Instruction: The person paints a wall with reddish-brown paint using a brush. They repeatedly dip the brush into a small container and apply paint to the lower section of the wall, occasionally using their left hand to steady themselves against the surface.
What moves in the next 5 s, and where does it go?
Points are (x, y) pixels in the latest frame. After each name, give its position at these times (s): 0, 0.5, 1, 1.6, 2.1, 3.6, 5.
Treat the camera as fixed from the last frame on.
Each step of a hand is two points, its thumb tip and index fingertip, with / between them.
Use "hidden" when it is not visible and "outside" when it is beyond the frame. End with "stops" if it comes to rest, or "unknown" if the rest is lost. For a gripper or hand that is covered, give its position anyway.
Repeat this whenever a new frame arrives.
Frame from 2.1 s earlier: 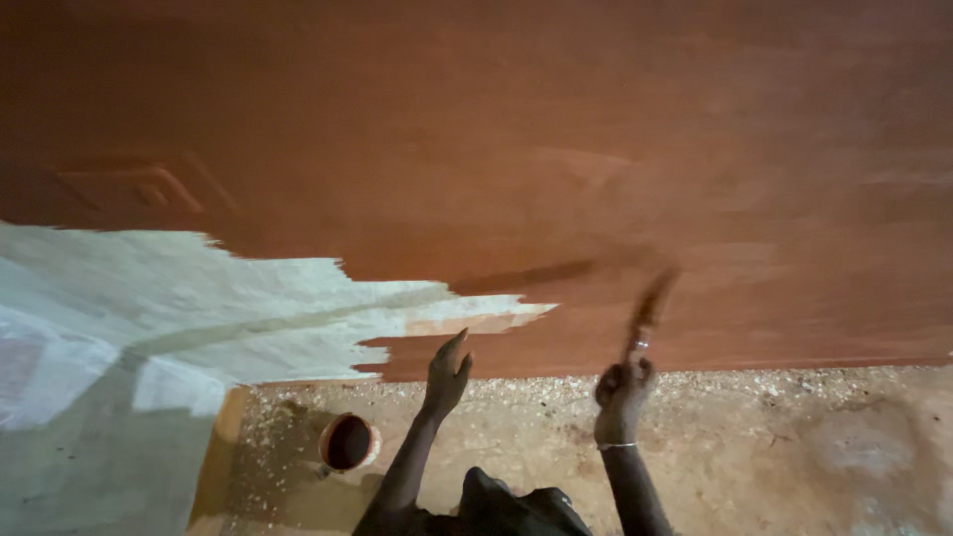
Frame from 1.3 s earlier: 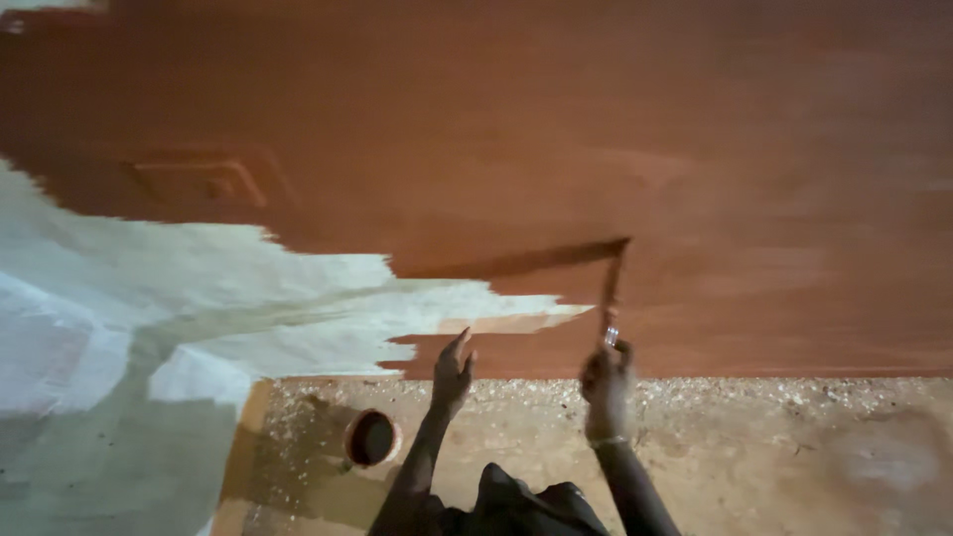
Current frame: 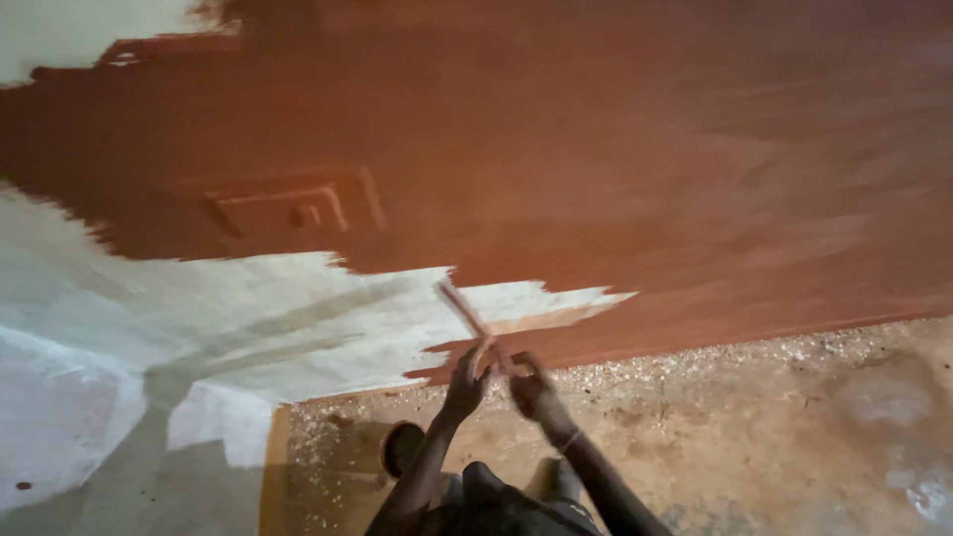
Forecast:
paint brush: (476, 328) (555, 323) (707, 319) (618, 311) (539, 342) (588, 330) (419, 359)
left hand: (496, 363)/(490, 336) (523, 363)/(517, 335) (541, 363)/(532, 332) (538, 364)/(529, 334) (556, 365)/(552, 338) (567, 354)/(555, 329) (444, 387)/(432, 364)
right hand: (511, 375)/(510, 359) (572, 367)/(573, 356) (696, 351)/(700, 354) (639, 361)/(636, 345) (578, 384)/(572, 375) (628, 367)/(627, 353) (454, 386)/(455, 369)

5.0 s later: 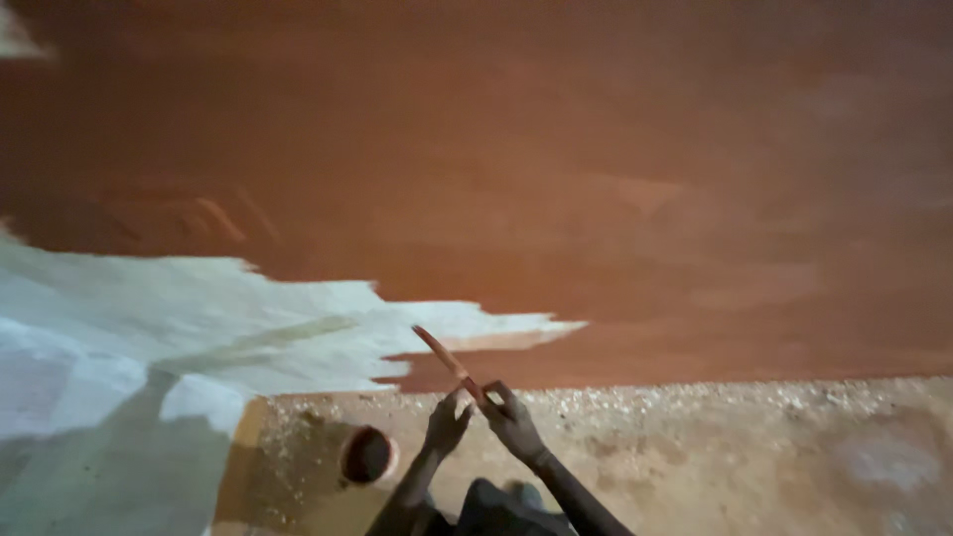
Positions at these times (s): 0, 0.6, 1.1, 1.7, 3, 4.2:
paint brush: (454, 368) (458, 342) (554, 351) (572, 343) (642, 350) (595, 368)
left hand: (477, 398)/(466, 374) (451, 387)/(449, 362) (429, 383)/(430, 359) (430, 381)/(431, 356) (577, 390)/(571, 362) (611, 403)/(605, 373)
right hand: (489, 397)/(490, 380) (455, 392)/(473, 360) (540, 385)/(544, 385) (555, 388)/(566, 383) (663, 394)/(663, 377) (621, 403)/(624, 397)

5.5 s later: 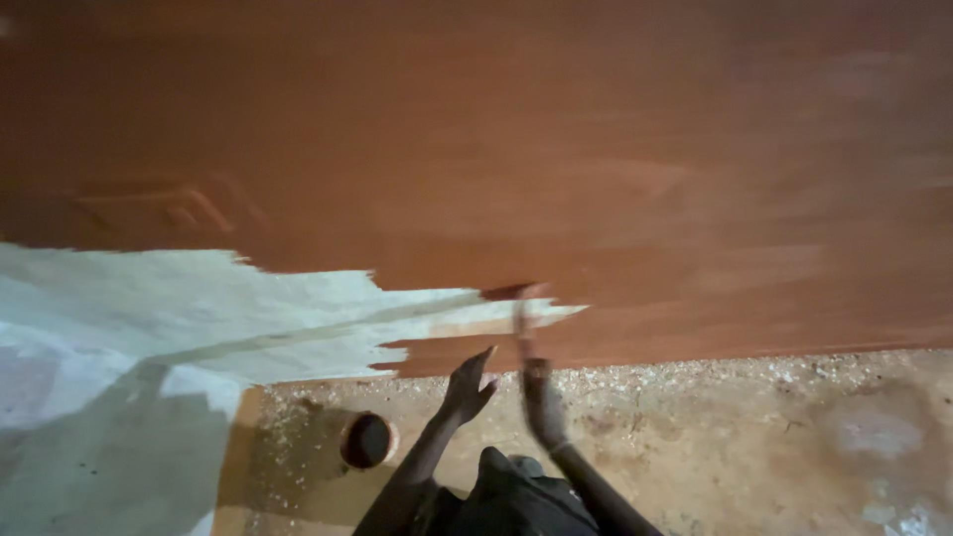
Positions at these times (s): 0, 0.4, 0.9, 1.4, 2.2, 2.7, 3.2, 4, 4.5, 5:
paint brush: (523, 332) (554, 348) (427, 349) (613, 329) (644, 322) (857, 340) (683, 320) (891, 316) (681, 347) (591, 385)
left hand: (496, 378)/(490, 342) (490, 382)/(484, 345) (481, 373)/(484, 343) (494, 377)/(493, 345) (581, 379)/(576, 346) (630, 378)/(628, 345) (639, 380)/(637, 348) (683, 380)/(684, 346) (651, 399)/(653, 367) (594, 439)/(586, 403)
right hand: (532, 378)/(535, 372) (564, 392)/(569, 380) (460, 386)/(469, 359) (591, 373)/(602, 369) (647, 380)/(656, 364) (821, 379)/(833, 369) (730, 385)/(728, 357) (874, 377)/(890, 357) (728, 402)/(725, 378) (626, 423)/(628, 406)

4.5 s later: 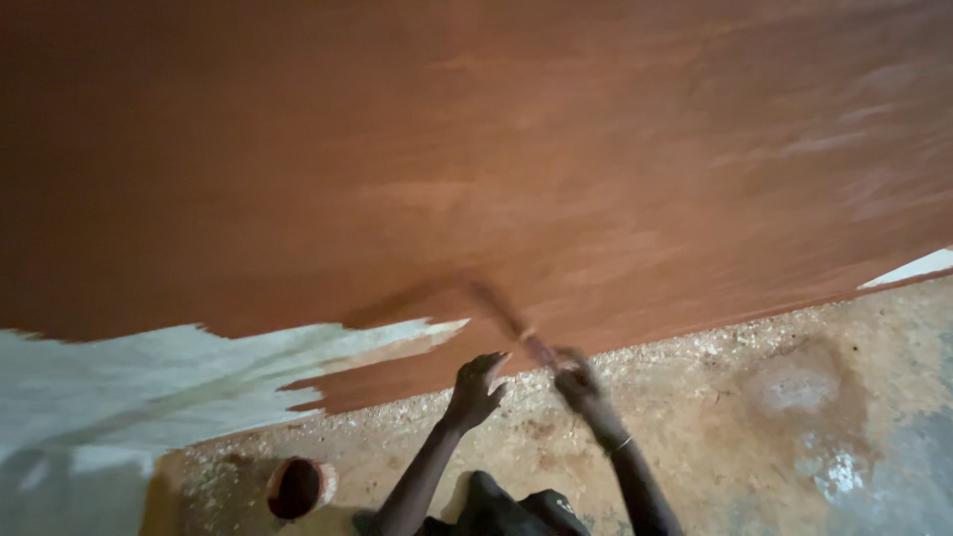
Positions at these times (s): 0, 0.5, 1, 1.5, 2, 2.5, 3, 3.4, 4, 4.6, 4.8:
paint brush: (521, 332) (449, 380) (451, 435) (330, 513) (288, 491) (295, 480) (309, 479) (329, 478) (301, 492) (337, 480) (352, 481)
left hand: (506, 385)/(505, 354) (461, 431)/(450, 398) outside outside outside/(265, 530) outside/(277, 521) outside/(284, 514) outside/(286, 511) outside outside outside/(233, 525)
right hand: (562, 379)/(561, 356) (484, 412)/(486, 395) (476, 456)/(479, 448) (352, 522)/(352, 512) (303, 497)/(306, 490) (298, 485)/(301, 477) (329, 488)/(325, 479) (350, 484)/(353, 492) (326, 516)/(324, 529) outside/(360, 527) (364, 535)/(372, 516)

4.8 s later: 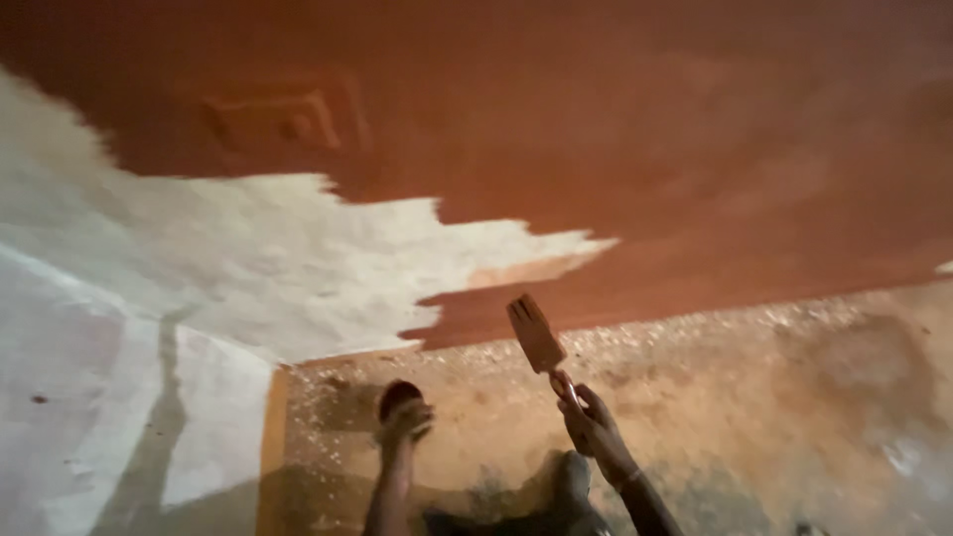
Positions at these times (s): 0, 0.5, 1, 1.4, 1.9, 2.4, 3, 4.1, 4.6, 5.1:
paint brush: (546, 359) (609, 324) (677, 327) (671, 329) (637, 331) (608, 303) (601, 309) (577, 316) (596, 261) (629, 254)
left hand: (415, 405)/(417, 397) (481, 392)/(481, 381) (575, 386)/(575, 384) (592, 358)/(585, 352) (572, 318)/(558, 299) (548, 252)/(540, 230) (530, 243)/(518, 224) stops
right hand: (565, 402)/(564, 391) (635, 352)/(623, 367) (706, 363)/(695, 374) (699, 371)/(693, 371) (660, 366)/(656, 366) (612, 332)/(605, 322) (599, 329)/(593, 315) (587, 325)/(586, 316) (600, 295)/(602, 283) (626, 292)/(627, 277)

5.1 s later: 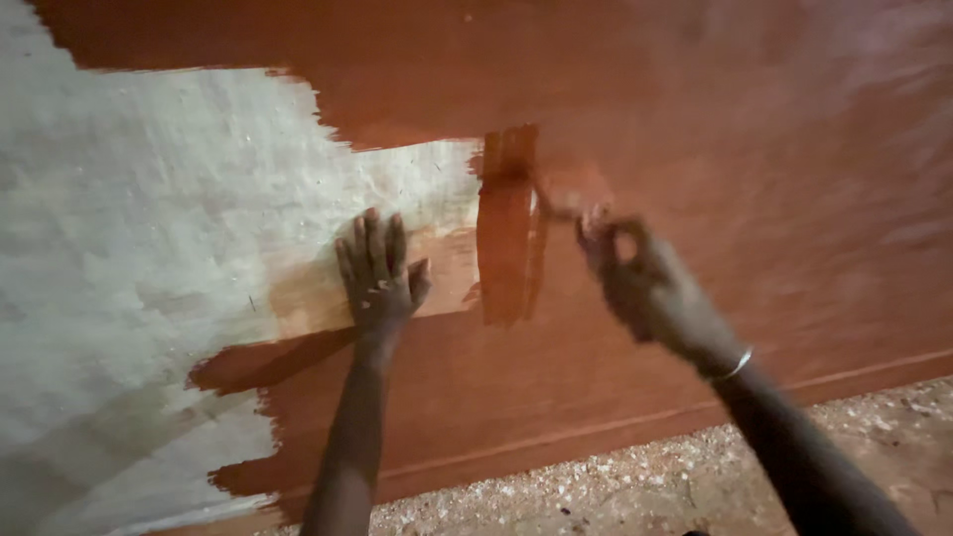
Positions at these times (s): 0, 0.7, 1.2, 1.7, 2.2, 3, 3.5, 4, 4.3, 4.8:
paint brush: (584, 213) (584, 282) (575, 326) (646, 163) (696, 153) (646, 357) (566, 366) (463, 427) (623, 372) (637, 344)
left hand: (422, 257)/(393, 216) (430, 259)/(400, 219) (430, 261)/(401, 222) (429, 262)/(399, 224) (429, 261)/(400, 221) (421, 262)/(391, 221) (412, 260)/(390, 221) (407, 261)/(387, 222) (398, 261)/(376, 223) (395, 271)/(383, 233)
right hand: (598, 294)/(594, 266) (621, 323)/(617, 306) (619, 342)/(605, 329) (675, 241)/(663, 212) (714, 243)/(725, 208) (620, 388)/(608, 415) (575, 399)/(574, 424) (500, 450)/(494, 473) (605, 412)/(595, 443) (608, 378)/(605, 399)

